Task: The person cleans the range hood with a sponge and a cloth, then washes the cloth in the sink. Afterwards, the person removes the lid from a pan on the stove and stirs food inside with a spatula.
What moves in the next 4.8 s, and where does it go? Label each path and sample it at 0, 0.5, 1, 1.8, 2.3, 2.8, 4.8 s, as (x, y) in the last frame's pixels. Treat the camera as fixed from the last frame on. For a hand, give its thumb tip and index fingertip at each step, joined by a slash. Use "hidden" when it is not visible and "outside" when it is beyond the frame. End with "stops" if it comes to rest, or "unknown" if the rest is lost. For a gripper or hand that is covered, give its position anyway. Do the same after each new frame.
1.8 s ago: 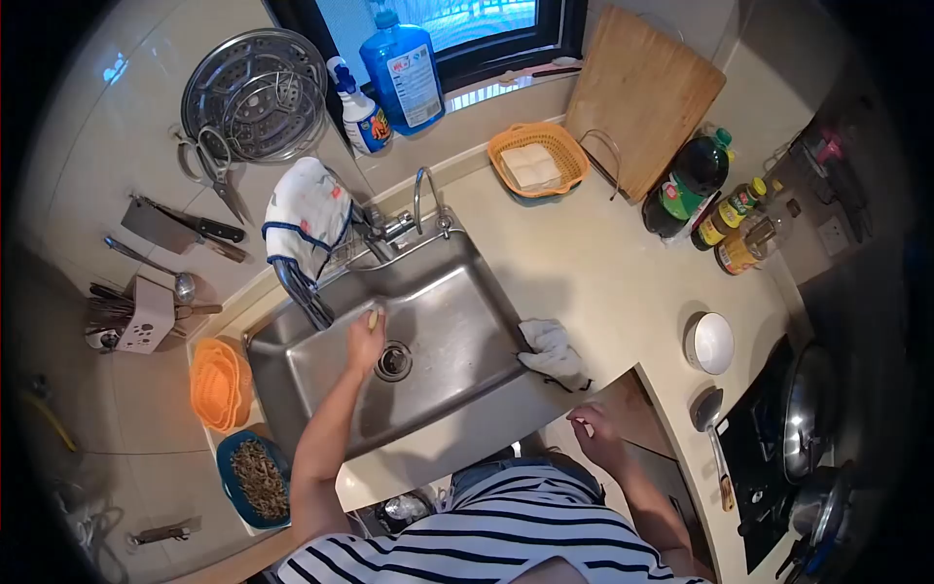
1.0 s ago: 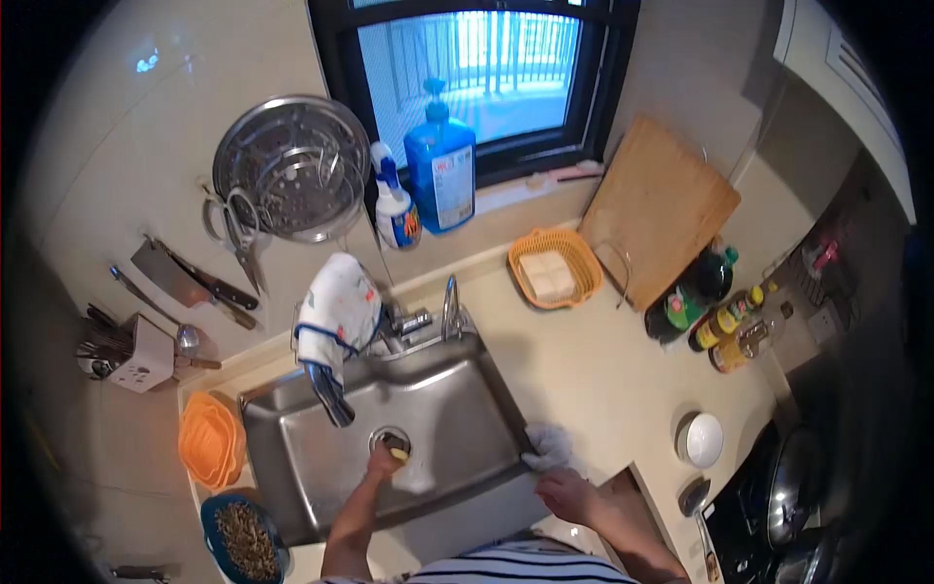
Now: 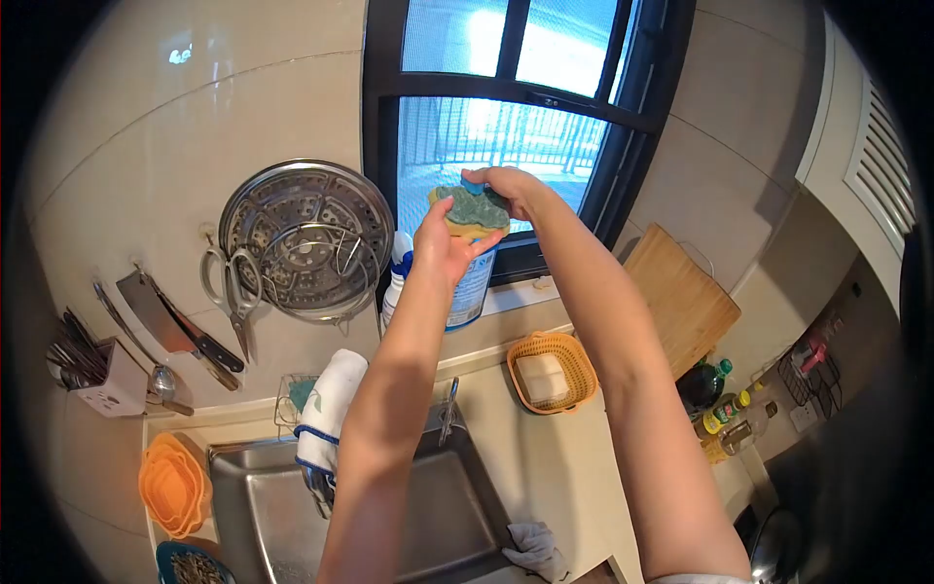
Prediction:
yellow and green sponge: (470, 210) (473, 212) (478, 237) (474, 360) (565, 534) (577, 576) hidden
left hand: (449, 200)/(468, 198) (451, 200)/(468, 198) (459, 230)/(468, 221) (448, 356)/(467, 345) (564, 534)/(561, 509) (560, 574)/(560, 558) unknown
right hand: (460, 171)/(467, 192) (461, 180)/(457, 188) (463, 173)/(468, 193) (512, 267)/(508, 273) (572, 525)/(572, 521) outside unknown

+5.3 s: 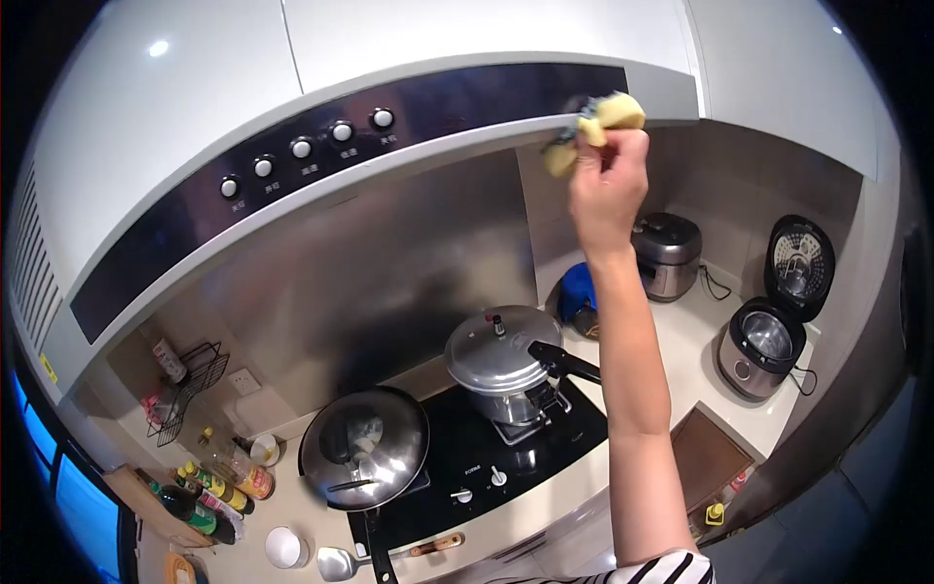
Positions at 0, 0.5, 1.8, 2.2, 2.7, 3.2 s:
yellow and green sponge: hidden (560, 128) (548, 55) (702, 112) (655, 100) (693, 88)

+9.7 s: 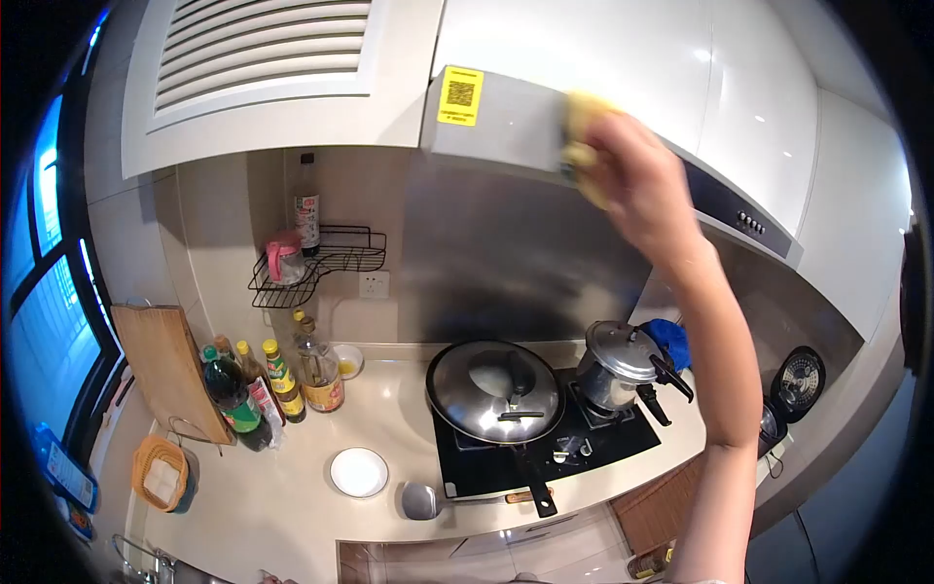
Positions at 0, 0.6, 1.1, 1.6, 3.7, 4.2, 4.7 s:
yellow and green sponge: (584, 142) (658, 186) (581, 156) (472, 129) hidden hidden (599, 173)
right hand: (589, 162)/(596, 147) (640, 201)/(647, 185) unknown

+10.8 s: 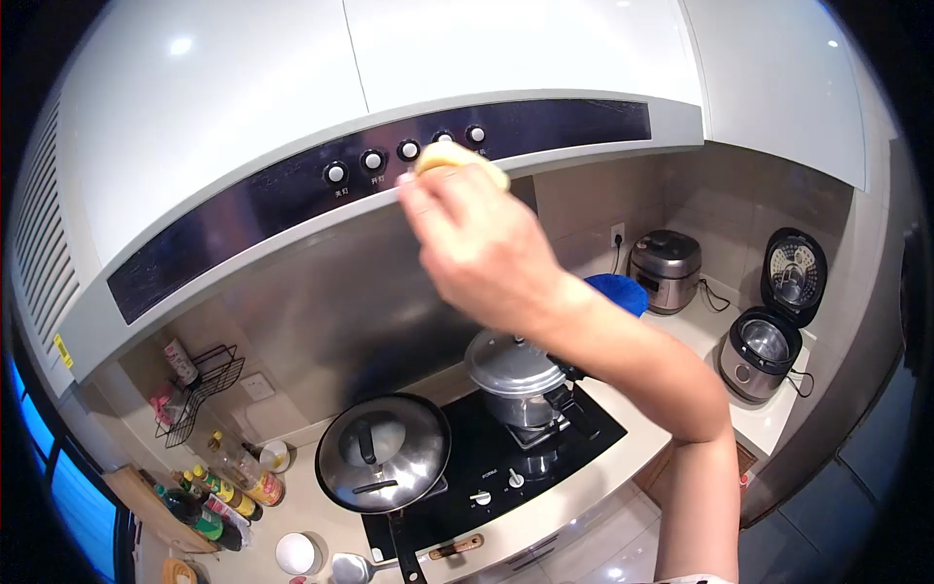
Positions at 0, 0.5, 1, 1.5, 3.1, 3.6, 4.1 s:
yellow and green sponge: (457, 164) (464, 157) (296, 555) outside hidden hidden hidden
left hand: outside/(304, 582) outside outside outside unknown
right hand: (417, 239)/(398, 194) (457, 220)/(443, 187) (317, 550)/(296, 546) outside unknown

